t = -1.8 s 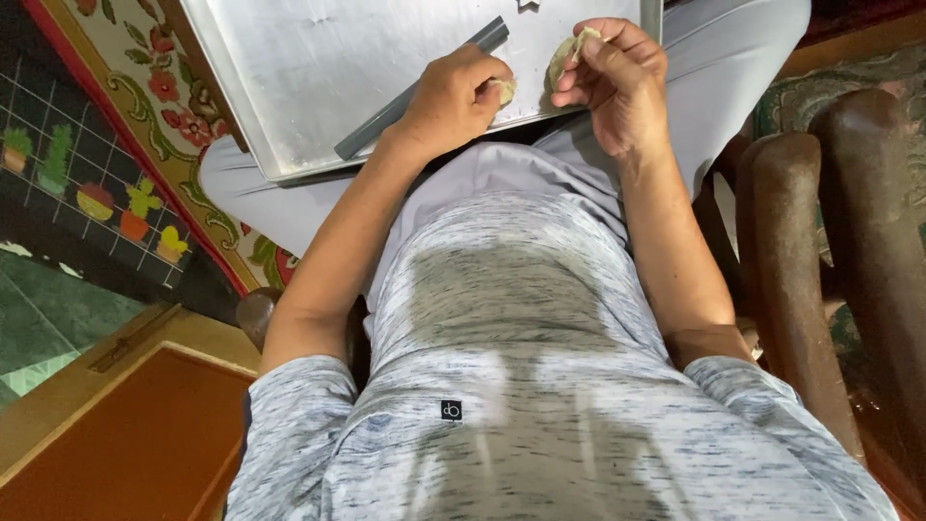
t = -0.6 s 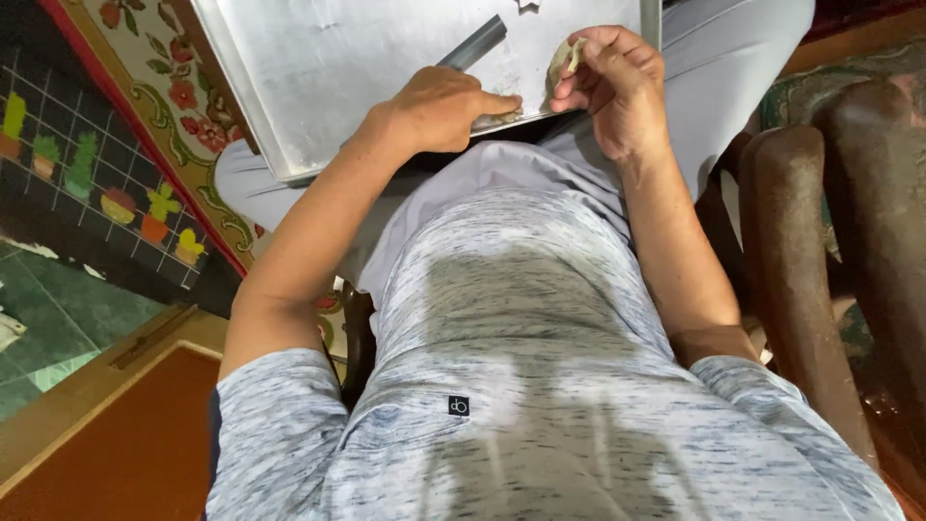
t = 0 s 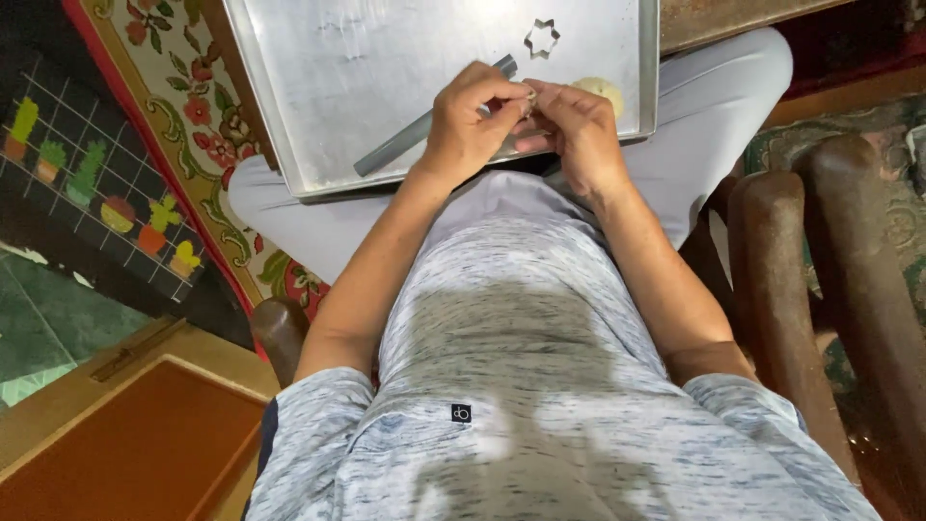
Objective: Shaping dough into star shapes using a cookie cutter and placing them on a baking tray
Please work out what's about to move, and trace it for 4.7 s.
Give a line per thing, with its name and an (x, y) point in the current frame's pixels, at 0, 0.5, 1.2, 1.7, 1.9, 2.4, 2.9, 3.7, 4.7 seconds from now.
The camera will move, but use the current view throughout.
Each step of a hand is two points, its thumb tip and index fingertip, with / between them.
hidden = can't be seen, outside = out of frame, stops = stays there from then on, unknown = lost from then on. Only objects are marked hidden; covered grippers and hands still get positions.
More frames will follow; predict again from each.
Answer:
small smooth dough piece: (528, 101) (517, 101) (520, 79) (522, 67) (525, 63) (520, 79) (516, 88) (515, 89) (566, 77)
left hand: (523, 103)/(525, 94) (517, 104)/(517, 99) (511, 78)/(518, 72) (531, 75)/(525, 52) (517, 78)/(524, 53) (507, 93)/(515, 75) (501, 100)/(515, 78) (513, 101)/(521, 75) (519, 91)/(527, 56)
right hand: (545, 96)/(521, 86) (530, 100)/(526, 103) (534, 78)/(515, 94) (545, 58)/(540, 71) (530, 73)/(528, 82) (522, 85)/(514, 80) (510, 103)/(506, 86) (526, 92)/(508, 83) (579, 64)/(584, 73)

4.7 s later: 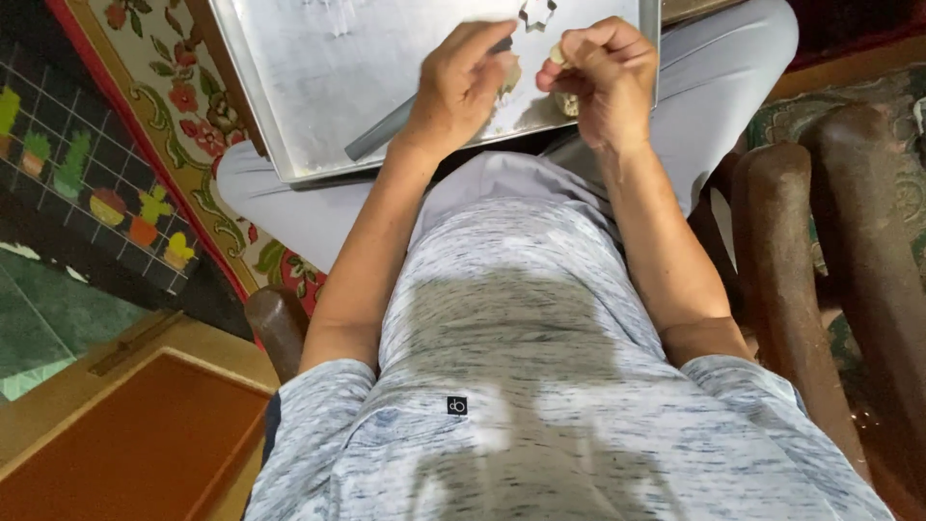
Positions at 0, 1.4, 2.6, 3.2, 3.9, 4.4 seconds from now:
small smooth dough piece: (558, 54) (548, 66) (508, 85) (502, 74) (513, 80) (477, 81)
left hand: (509, 70)/(517, 31) (500, 83)/(507, 65) (505, 90)/(507, 69) (497, 83)/(510, 55) (496, 96)/(520, 54) (477, 88)/(497, 70)
right hand: (572, 39)/(577, 49) (559, 53)/(550, 55) (525, 82)/(517, 82) (524, 76)/(513, 77) (526, 77)/(528, 88) (521, 90)/(511, 89)

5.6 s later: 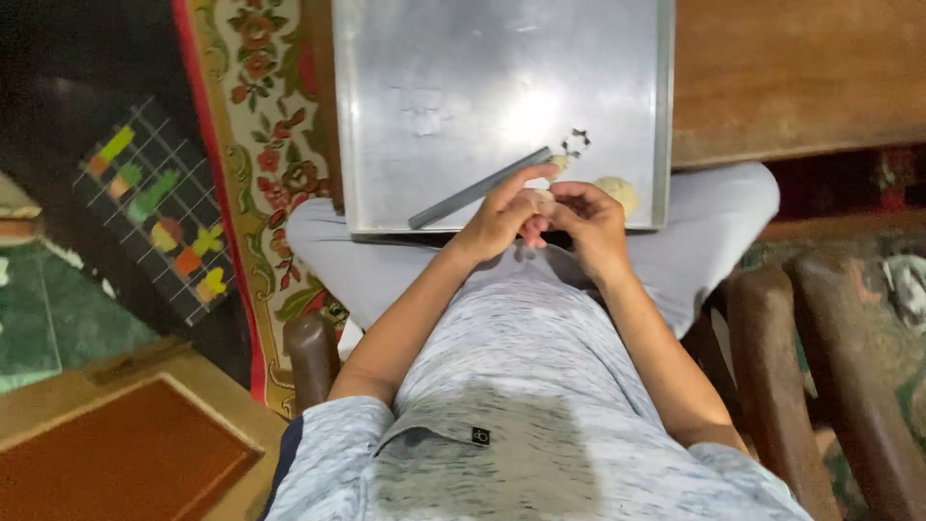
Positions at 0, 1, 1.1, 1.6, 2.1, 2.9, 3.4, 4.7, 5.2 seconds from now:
small smooth dough piece: (543, 201) (542, 198) (548, 204) (537, 204) (547, 201) (525, 196) (524, 210) (534, 219) (531, 205)
left hand: (535, 199)/(556, 174) (537, 200)/(552, 190) (541, 211)/(554, 191) (532, 201)/(538, 194) (535, 200)/(540, 192) (506, 187)/(532, 187) (521, 208)/(530, 214) (525, 213)/(533, 209) (530, 210)/(540, 188)
right hand: (543, 210)/(550, 192) (554, 192)/(552, 195) (562, 195)/(559, 196) (547, 210)/(539, 207) (547, 205)/(553, 210) (535, 205)/(540, 189) (536, 220)/(534, 203) (521, 222)/(525, 214) (532, 209)/(535, 196)

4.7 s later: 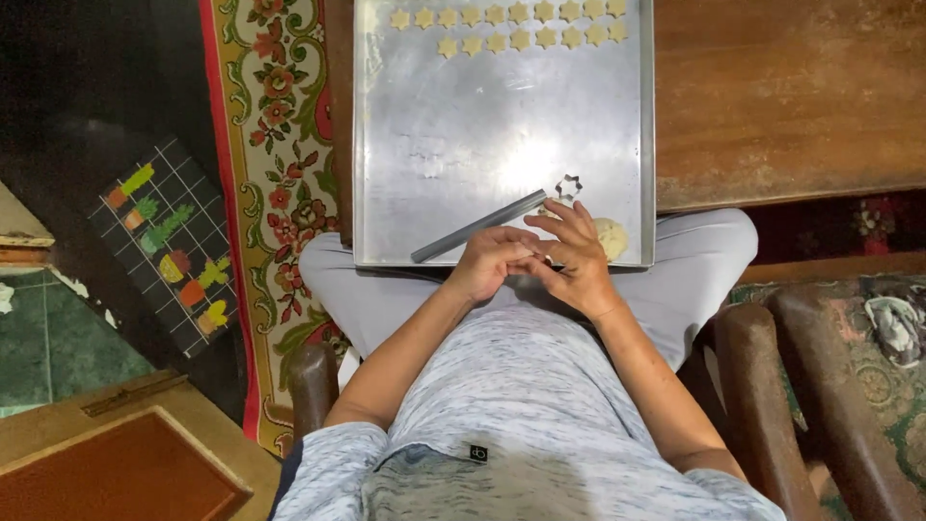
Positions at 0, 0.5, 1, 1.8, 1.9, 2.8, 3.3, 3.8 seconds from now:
small smooth dough piece: (532, 253) (530, 241) (528, 235) (530, 233) (531, 234) (537, 240) (531, 240) (530, 233)
left hand: (524, 248)/(532, 243) (529, 245)/(538, 225) (519, 233)/(536, 217) (521, 233)/(532, 203) (525, 242)/(538, 208) (533, 252)/(543, 227) (523, 241)/(535, 222) (524, 237)/(534, 223)
right hand: (520, 256)/(524, 249) (531, 244)/(534, 231) (527, 244)/(533, 234) (547, 225)/(518, 238) (537, 230)/(520, 240) (544, 239)/(529, 232) (544, 244)/(523, 226) (536, 243)/(533, 228)

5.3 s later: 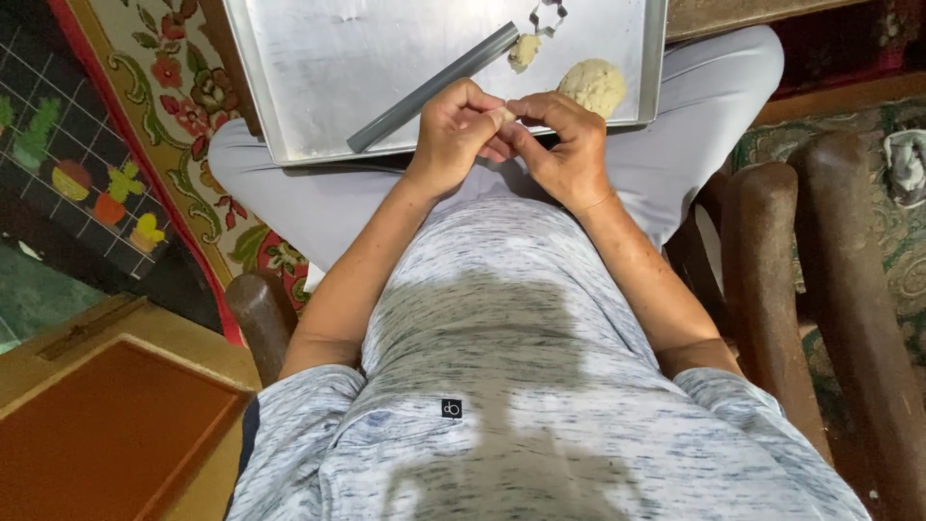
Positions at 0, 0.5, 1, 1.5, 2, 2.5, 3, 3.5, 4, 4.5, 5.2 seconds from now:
left hand: (502, 117)/(501, 112) (507, 126)/(503, 116) (507, 129)/(512, 115) (498, 109)/(500, 114) (495, 119)/(489, 116) (503, 125)/(494, 122) (503, 127)/(511, 115) (500, 108)/(496, 120) (497, 126)/(520, 112) (498, 121)/(521, 120) (505, 121)/(514, 94)

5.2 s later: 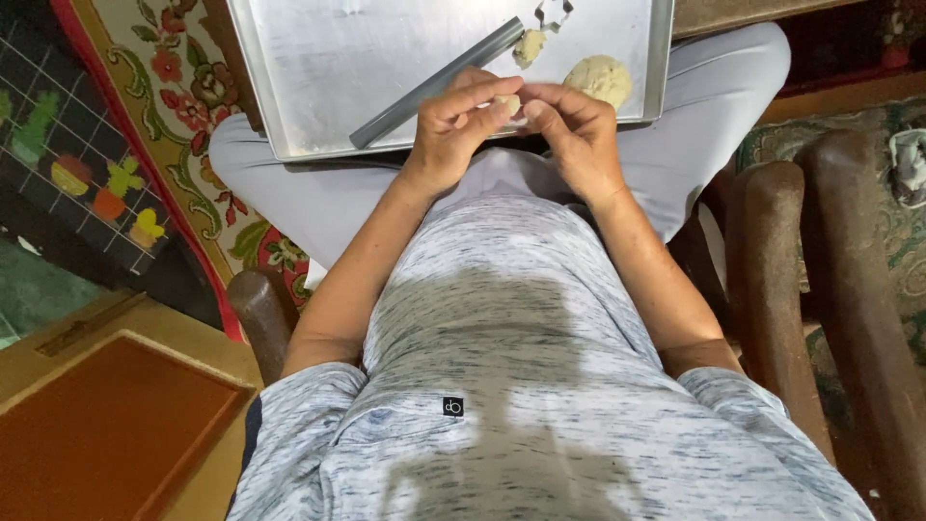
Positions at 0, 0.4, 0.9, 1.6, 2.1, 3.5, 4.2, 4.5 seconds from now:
small smooth dough piece: (508, 104) (517, 107) (510, 104) (520, 113) (518, 100) (569, 69) (594, 67) (602, 67)
small rough dough scrap: (528, 46) (528, 46) (528, 46) (528, 46) (528, 46) (528, 46) (563, 52) (539, 55)
left hand: (507, 113)/(517, 86) (507, 114)/(511, 102) (506, 112)/(503, 105) (507, 112)/(512, 107) (506, 109)/(507, 105) (502, 94)/(504, 77) (543, 63)/(544, 54) (526, 66)/(529, 54)
right hand: (530, 111)/(523, 84) (530, 108)/(522, 101) (525, 111)/(521, 97) (520, 122)/(527, 91) (534, 98)/(523, 95) (583, 71)/(576, 70) (613, 67)/(599, 60) (621, 65)/(608, 61)

